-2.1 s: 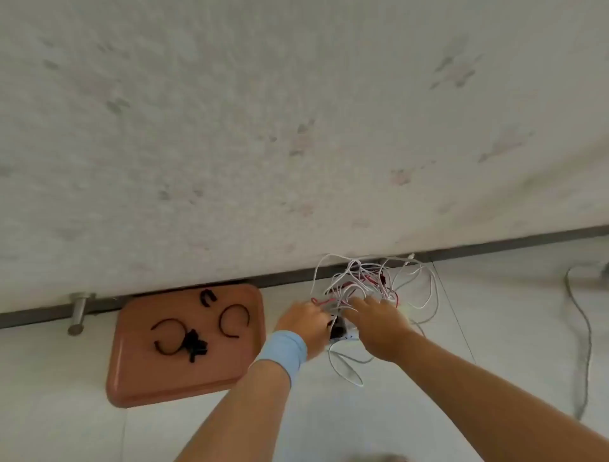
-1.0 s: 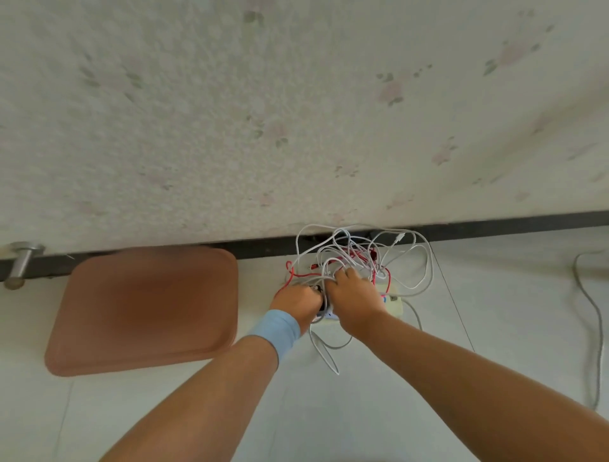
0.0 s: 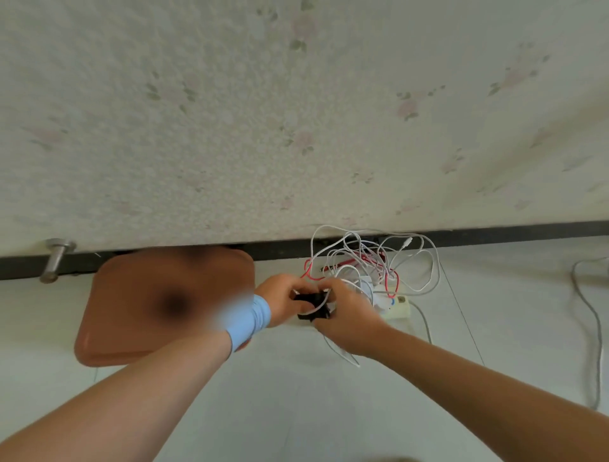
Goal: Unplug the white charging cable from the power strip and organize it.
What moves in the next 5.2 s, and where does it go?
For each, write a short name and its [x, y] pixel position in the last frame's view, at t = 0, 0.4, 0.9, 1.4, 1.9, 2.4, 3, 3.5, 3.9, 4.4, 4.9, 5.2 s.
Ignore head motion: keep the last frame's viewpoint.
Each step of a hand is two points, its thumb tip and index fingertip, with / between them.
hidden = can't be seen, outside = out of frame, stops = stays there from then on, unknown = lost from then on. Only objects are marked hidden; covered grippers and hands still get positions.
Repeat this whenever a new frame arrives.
black charger with red cable: [312, 306] [296, 325] [290, 357] [298, 343] stops
slim black charger with white cable: hidden hidden [323, 295] [324, 294] [330, 290] [316, 289] [259, 346] [278, 374] stops
white charger with printed label: hidden hidden [342, 299] hidden hidden hidden hidden hidden [349, 291] [348, 294] [352, 292] [352, 291]
left hand: [310, 304]/[322, 291] [287, 334]/[303, 310] [296, 298]/[278, 311] [318, 300]/[323, 285] [325, 293]/[332, 284] [325, 291]/[326, 278] [278, 334]/[276, 332] [306, 295]/[311, 297] [340, 301]/[350, 287] [346, 306]/[347, 282] [350, 299]/[349, 296] [349, 299]/[347, 298]
right hand: [318, 319]/[316, 290] [299, 333]/[308, 291] [294, 364]/[293, 353] [348, 306]/[341, 286] [351, 298]/[339, 280] [342, 299]/[339, 286] [316, 322]/[309, 318] [343, 309]/[328, 303] [363, 322]/[364, 303] [373, 308]/[364, 284] [368, 300]/[361, 281] [369, 300]/[361, 280]

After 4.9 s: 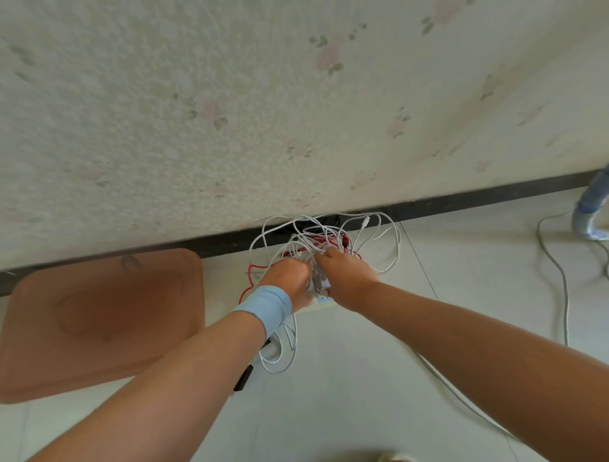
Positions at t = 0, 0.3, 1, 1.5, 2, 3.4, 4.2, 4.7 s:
white charger with printed label: [310, 279] [311, 277] [313, 283] [301, 268] [253, 298] hidden hidden [245, 311]
left hand: [310, 287]/[309, 284] [308, 287]/[306, 287] [316, 296]/[316, 260] [305, 274]/[306, 248] [274, 302]/[264, 270] [307, 279]/[320, 249] [321, 285]/[323, 254] [333, 291]/[329, 260]
right hand: [330, 285]/[322, 266] [332, 285]/[321, 265] [328, 281]/[320, 247] [340, 286]/[320, 247] [251, 315]/[261, 280] [344, 271]/[354, 280] [335, 290]/[332, 267] [343, 288]/[332, 254]

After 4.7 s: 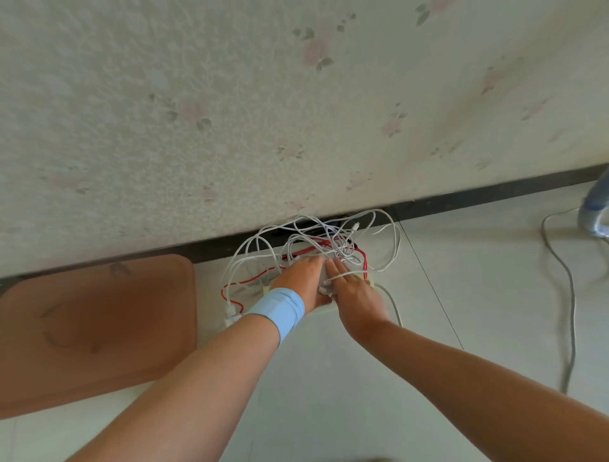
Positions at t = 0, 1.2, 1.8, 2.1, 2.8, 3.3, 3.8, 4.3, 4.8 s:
square white charger: [324, 279] [284, 285] [241, 307] [242, 311] [245, 322] stops
rounded white charger with white cable: [343, 286] [343, 286] [343, 286] [343, 285] [344, 283] [336, 282] [340, 281] [274, 297] [186, 316]
left hand: [329, 297]/[325, 264] [300, 306]/[284, 275] [245, 308]/[227, 295] [265, 294]/[251, 279] [312, 297]/[320, 279] [321, 308]/[320, 280] [322, 305]/[323, 278] [289, 266]/[288, 273] [171, 292]/[191, 292]
right hand: [340, 292]/[329, 258] [286, 294]/[283, 292] [248, 301]/[254, 314] [299, 290]/[290, 297] [336, 292]/[356, 282] [332, 286]/[346, 263] [336, 285]/[345, 282] [269, 311]/[272, 271] [225, 288]/[225, 296]

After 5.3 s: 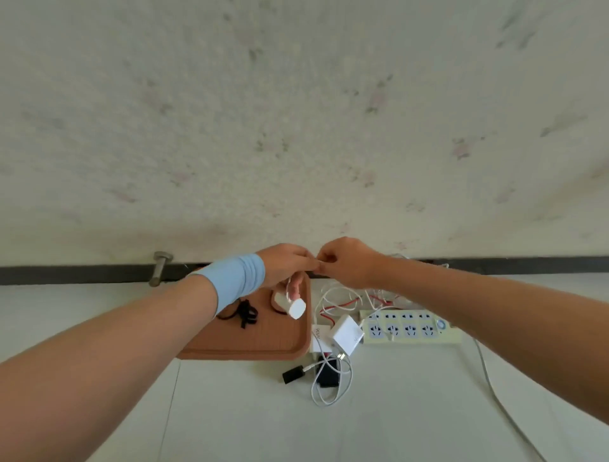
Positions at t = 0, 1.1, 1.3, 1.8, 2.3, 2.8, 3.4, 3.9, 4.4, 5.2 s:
rounded white charger with white cable: [291, 304] hidden hidden outside hidden hidden hidden outside outside outside
tangle of white cables: [381, 297] hidden hidden outside hidden hidden hidden outside outside outside

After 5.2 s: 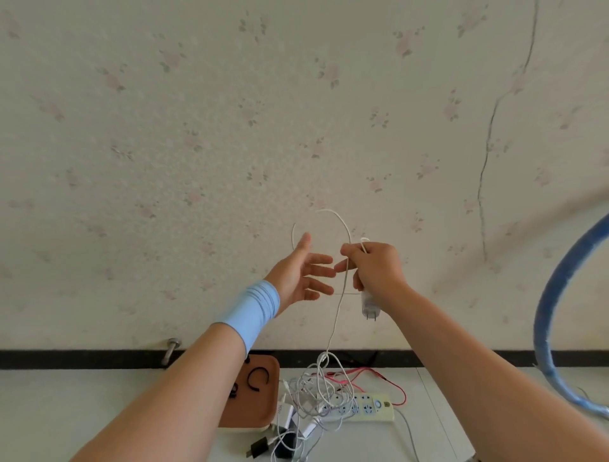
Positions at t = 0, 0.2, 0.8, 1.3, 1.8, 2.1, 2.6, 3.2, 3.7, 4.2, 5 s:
rounded white charger with white cable: [371, 304] [365, 298] [363, 352] [348, 338] [356, 331] [337, 317] [339, 320] [352, 333] [364, 309] [348, 343] [367, 333]
tangle of white cables: [319, 392] [322, 390] [319, 393] [312, 390] [302, 396] [302, 396] [303, 402] stops
left hand: [312, 238]/[334, 265] [344, 305]/[347, 299] [306, 267]/[315, 268] [324, 333]/[311, 326] [331, 316]/[333, 312] [318, 300]/[321, 297] [323, 305]/[317, 243] [276, 257]/[284, 270] [275, 250]/[279, 261] [278, 234]/[279, 244] [303, 282]/[323, 269]
right hand: [347, 245]/[344, 256] [347, 237]/[343, 248] [316, 317]/[313, 320] [312, 300]/[310, 308] [322, 288]/[319, 298] [327, 278]/[311, 284] [315, 272]/[308, 283] [326, 288]/[324, 300] [337, 263]/[328, 275] [287, 318]/[286, 327] [322, 289]/[311, 301]

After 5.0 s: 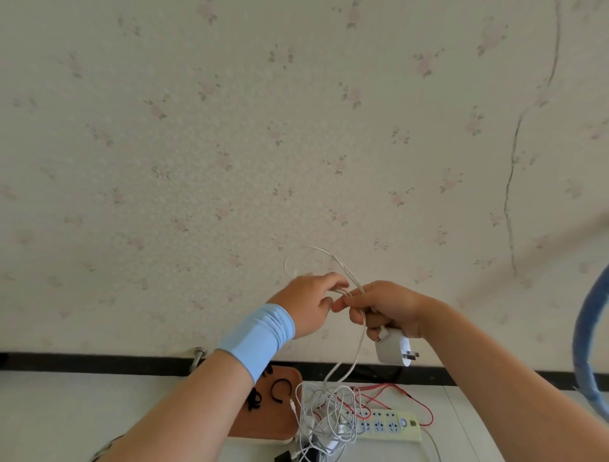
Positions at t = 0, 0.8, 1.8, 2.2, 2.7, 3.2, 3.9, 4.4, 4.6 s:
rounded white charger with white cable: [393, 349] [406, 357] [393, 340] [401, 330] [369, 345] [353, 359] [386, 357] [369, 355] [364, 344]
left hand: [328, 296]/[348, 284] [283, 292]/[288, 286] [328, 289]/[323, 306] [322, 296]/[313, 311] [280, 240]/[289, 255] [281, 237]/[294, 249] [301, 276]/[327, 247] [320, 301]/[322, 313] [338, 295]/[319, 314]
right hand: [347, 303]/[336, 315] [346, 309]/[348, 329] [339, 286]/[343, 306] [363, 274]/[357, 288] [329, 288]/[324, 303] [301, 285]/[301, 308] [330, 309]/[343, 319] [333, 310]/[326, 324] [331, 302]/[334, 324]

